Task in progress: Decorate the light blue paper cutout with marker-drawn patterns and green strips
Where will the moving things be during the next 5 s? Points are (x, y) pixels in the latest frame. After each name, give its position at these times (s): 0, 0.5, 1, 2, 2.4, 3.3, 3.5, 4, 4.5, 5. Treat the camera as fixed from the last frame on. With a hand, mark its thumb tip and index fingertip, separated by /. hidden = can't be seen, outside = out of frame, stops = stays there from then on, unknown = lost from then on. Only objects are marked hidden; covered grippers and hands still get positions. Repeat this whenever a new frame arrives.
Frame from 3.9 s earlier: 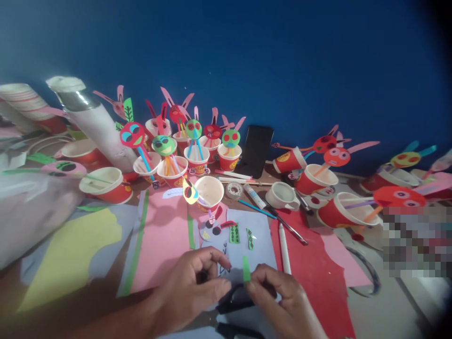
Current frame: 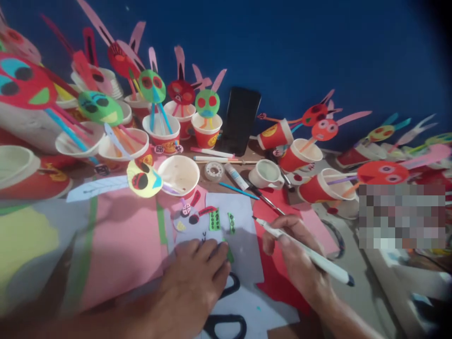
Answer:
white marker with black tip: (305, 251) (282, 286) (268, 291) (285, 273) (281, 275) (297, 277) (294, 271) (287, 271) (246, 290) (238, 290)
left hand: (220, 282)/(227, 266) (225, 279)/(228, 269) (227, 280)/(229, 274) (225, 279)/(227, 267) (229, 280)/(230, 267) (226, 286)/(226, 275) (208, 263)/(216, 273) (220, 324)/(212, 338) (200, 294)/(206, 291) (187, 274)/(202, 264)
right hand: (281, 237)/(275, 236) (256, 275)/(255, 261) (251, 286)/(249, 272) (252, 263)/(254, 263) (252, 264)/(255, 257) (269, 265)/(261, 257) (267, 261)/(259, 254) (260, 261)/(255, 261) (236, 291)/(227, 289) (231, 287)/(222, 288)

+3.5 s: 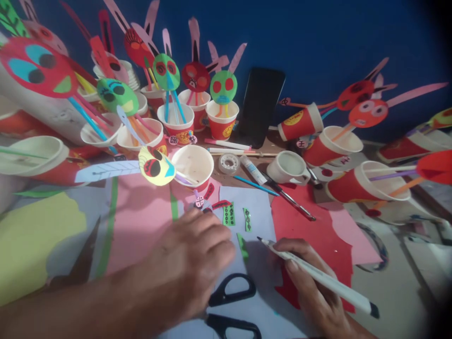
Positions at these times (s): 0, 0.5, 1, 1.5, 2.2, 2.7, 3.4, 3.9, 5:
white marker with black tip: (320, 277) (312, 278) (261, 292) (253, 291) (251, 289) (262, 293) (271, 305) (270, 298) (315, 272)
left hand: (220, 258)/(229, 269) (233, 324)/(224, 336) (212, 290)/(218, 286) (198, 267)/(214, 258) (199, 257)/(211, 249) (194, 260)/(212, 254) (190, 263)/(208, 262) (197, 266)/(211, 262) (244, 273)/(246, 265)
right hand: (287, 262)/(277, 254) (278, 261)/(273, 261) (250, 290)/(240, 287) (245, 286)/(235, 286) (242, 288)/(232, 282) (251, 295)/(242, 286) (254, 287)/(242, 284) (257, 286)/(245, 282) (283, 258)/(280, 262)

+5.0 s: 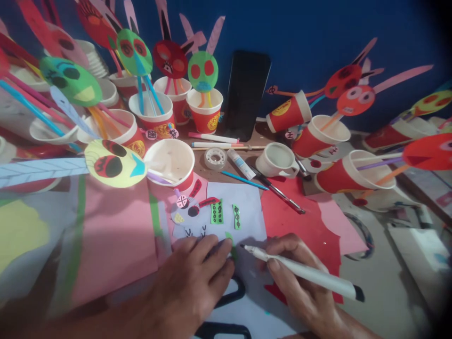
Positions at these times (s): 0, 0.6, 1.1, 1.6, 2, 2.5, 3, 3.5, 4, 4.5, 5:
white marker with black tip: (304, 271) (298, 280) (295, 274) (269, 290) (264, 284) (267, 287) (277, 288) (288, 265) (280, 284) (272, 291) (276, 285)
right hand: (271, 258)/(269, 261) (261, 265)/(265, 273) (262, 263)/(259, 256) (256, 278)/(243, 272) (250, 269)/(241, 271) (250, 271)/(241, 272) (262, 296)/(244, 261) (261, 257)/(258, 250) (257, 271)/(244, 261) (253, 269)/(244, 272) (256, 282)/(244, 262)

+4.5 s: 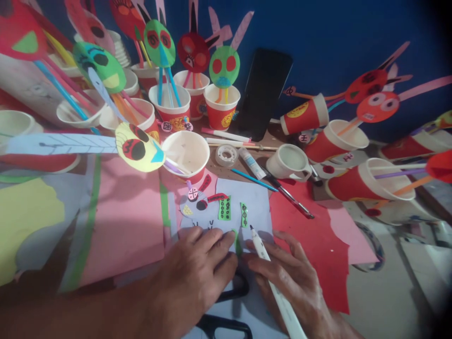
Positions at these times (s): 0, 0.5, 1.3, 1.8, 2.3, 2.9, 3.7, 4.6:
white marker with black tip: (278, 290) (284, 284) (297, 268) (296, 269) (292, 266) (294, 268) stops
left hand: (230, 266)/(234, 259) (234, 272)/(232, 262) (230, 268)/(236, 259) (228, 268)/(236, 261) (225, 277)/(238, 260) (232, 270)/(236, 257) stops
right hand: (258, 266)/(249, 269) (262, 279)/(251, 258) (276, 267)/(261, 249) (273, 261)/(266, 248) (267, 257)/(266, 248) (268, 257)/(267, 250) (267, 257)/(266, 252) (265, 257)/(266, 255)

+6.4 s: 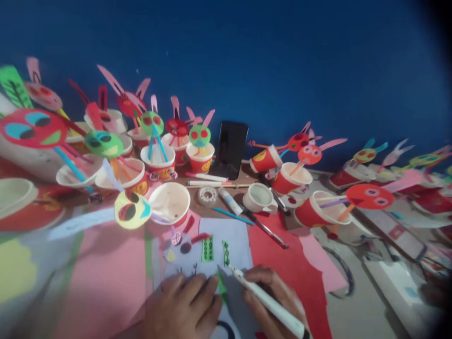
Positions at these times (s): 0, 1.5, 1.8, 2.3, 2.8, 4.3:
white marker with black tip: hidden (270, 290) (250, 183) (228, 167) (225, 169) (257, 276)

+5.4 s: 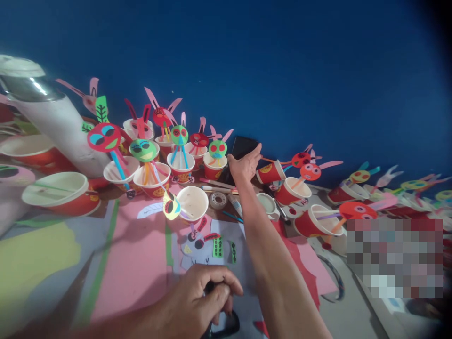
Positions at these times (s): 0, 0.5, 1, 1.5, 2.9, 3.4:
black smartphone: (240, 158) (262, 175) (252, 236) (247, 252) (249, 268) (238, 243)
left hand: (232, 292)/(238, 301) (230, 246)/(230, 244) (255, 263)/(252, 237) unknown
right hand: (238, 152)/(253, 146) (249, 167)/(289, 144) (247, 220)/(268, 188) (278, 227)/(257, 228) (275, 247)/(253, 239) (250, 273)/(242, 215)

